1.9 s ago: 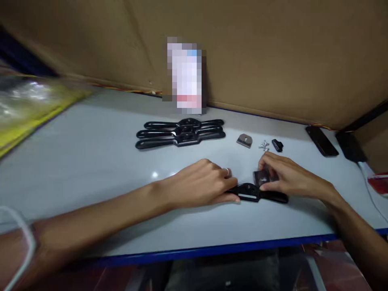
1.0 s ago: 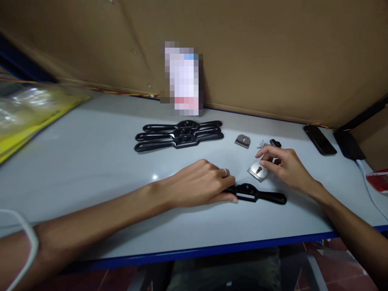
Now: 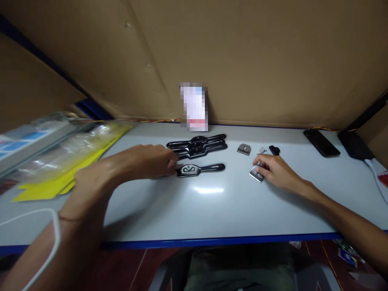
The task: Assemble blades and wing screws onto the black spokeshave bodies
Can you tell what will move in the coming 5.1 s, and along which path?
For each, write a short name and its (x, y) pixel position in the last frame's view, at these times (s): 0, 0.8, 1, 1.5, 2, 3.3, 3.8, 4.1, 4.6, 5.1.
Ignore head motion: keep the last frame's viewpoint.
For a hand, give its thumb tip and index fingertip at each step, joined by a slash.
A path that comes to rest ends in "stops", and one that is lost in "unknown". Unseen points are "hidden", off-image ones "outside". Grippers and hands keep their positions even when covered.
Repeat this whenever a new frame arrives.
black spokeshave body: (198, 139) (197, 137) (195, 136) (229, 169) (244, 192) stops
slotted steel blade: (257, 173) (257, 174) (257, 173) (259, 180) (245, 184) stops
left hand: (172, 171)/(165, 172) (186, 143)/(185, 142) (186, 142)/(190, 139) (220, 163)/(213, 173) (231, 192)/(232, 188) (233, 194)/(224, 189) stops
right hand: (257, 168)/(256, 170) (256, 168)/(255, 170) (257, 168)/(255, 170) (257, 174)/(254, 172) (249, 178)/(243, 178) (244, 182)/(246, 187) (281, 137)/(280, 143) (273, 149)/(282, 150) (275, 151)/(278, 150) (275, 150)/(278, 148)

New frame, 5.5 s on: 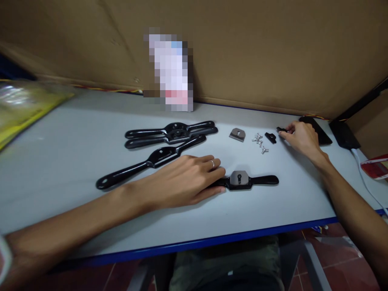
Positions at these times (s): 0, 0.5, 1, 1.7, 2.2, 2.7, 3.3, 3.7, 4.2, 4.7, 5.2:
black blade clamp cap: hidden hidden hidden hidden hidden hidden hidden hidden (274, 130) (240, 181) (239, 181)
stack of black clamp caps: (270, 137) (270, 136) (270, 136) (280, 133) (279, 131) (277, 133) (269, 136) stops
right hand: (281, 133)/(285, 131) (271, 138)/(276, 136) (271, 139)/(273, 137) (288, 126)/(292, 124) (280, 134)/(284, 133) (276, 138)/(280, 135) (269, 139)/(273, 137) (271, 139)/(274, 139) (275, 135)/(277, 134) (246, 182)/(244, 171) (275, 136)/(275, 141)

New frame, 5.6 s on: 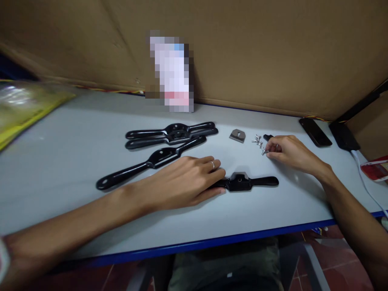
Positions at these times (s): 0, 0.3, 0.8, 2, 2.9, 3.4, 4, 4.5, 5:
silver wing screw: (264, 152) (264, 148) (271, 137) (235, 176) (238, 176) stops
right hand: (269, 154)/(268, 154) (265, 147)/(266, 152) (270, 134)/(272, 135) (240, 174)/(235, 182) (243, 172)/(249, 183) (242, 176)/(249, 188) (244, 174)/(246, 184) (241, 182)/(244, 191) (244, 172)/(247, 181)

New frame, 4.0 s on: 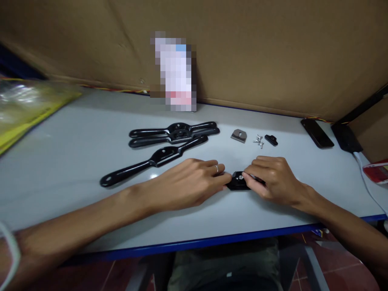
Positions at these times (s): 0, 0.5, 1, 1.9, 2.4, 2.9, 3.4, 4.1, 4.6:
left hand: (225, 185)/(220, 184) (224, 184)/(219, 185) (225, 184)/(219, 185) (229, 188)/(231, 173) (229, 187)/(223, 181) (228, 186)/(223, 182) (229, 185)/(222, 183) (228, 189)/(220, 179) (228, 187)/(221, 178)
right hand: (245, 174)/(247, 183) (242, 181)/(245, 190) (246, 171)/(248, 181) (257, 186)/(247, 180) (253, 183)/(247, 181) (241, 179)/(246, 179) (241, 177)/(246, 181) (257, 154)/(257, 160) (238, 189)/(235, 174)

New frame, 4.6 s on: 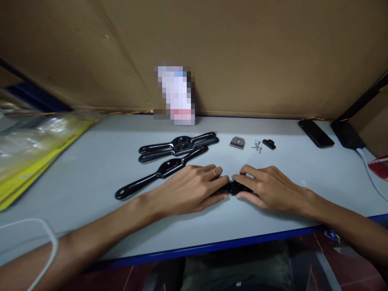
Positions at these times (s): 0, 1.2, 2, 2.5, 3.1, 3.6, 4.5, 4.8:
black spokeshave body: (171, 167) (173, 160) (218, 191) (220, 189) stops
black spokeshave body: (235, 188) (295, 142) stops
black blade clamp cap: (235, 187) (294, 139) stops
silver wing screw: (233, 184) hidden hidden (297, 138) stops
pile of silver wing screws: (256, 146) (256, 146) (256, 146) (256, 146) (256, 146) (259, 145) (243, 152) (243, 152)
stack of steel blades: (237, 142) (237, 142) (237, 142) (237, 141) (226, 144) stops
left hand: (228, 193)/(222, 185) (189, 155)/(182, 157) (229, 196)/(224, 182) (232, 194)/(228, 183) (232, 194)/(228, 184) (229, 194)/(224, 186) stops
right hand: (238, 194)/(235, 179) (291, 141)/(293, 137) (269, 144)/(266, 135) (240, 146)/(236, 135) (244, 133)/(241, 126) (259, 150)/(252, 147) (268, 144)/(270, 137) (267, 145)/(263, 138)

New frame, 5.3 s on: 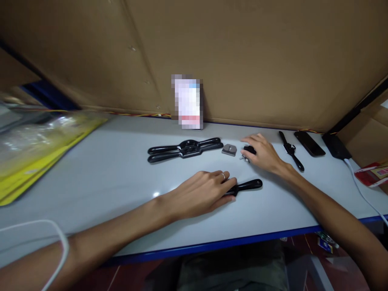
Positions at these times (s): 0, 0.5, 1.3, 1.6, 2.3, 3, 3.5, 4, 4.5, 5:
black spokeshave body: (226, 190) (226, 190) (245, 189) stops
stack of steel blades: (229, 150) (231, 150) (229, 152) (230, 162) stops
slotted steel blade: hidden hidden hidden hidden (244, 166) (243, 187) stops
left hand: (233, 196)/(227, 189) (219, 201)/(220, 189) (229, 192)/(226, 192) (229, 193)/(226, 193) (229, 192)/(222, 193) (228, 191)/(221, 193) (229, 194)/(224, 189) stops
right hand: (242, 151)/(239, 142) (238, 161)/(232, 158) (233, 160)/(226, 149) (236, 169)/(224, 162) (246, 164)/(248, 166) (245, 182)/(243, 185) (261, 135)/(265, 148) (250, 150)/(252, 147) (251, 150)/(251, 149) (250, 161)/(251, 159)

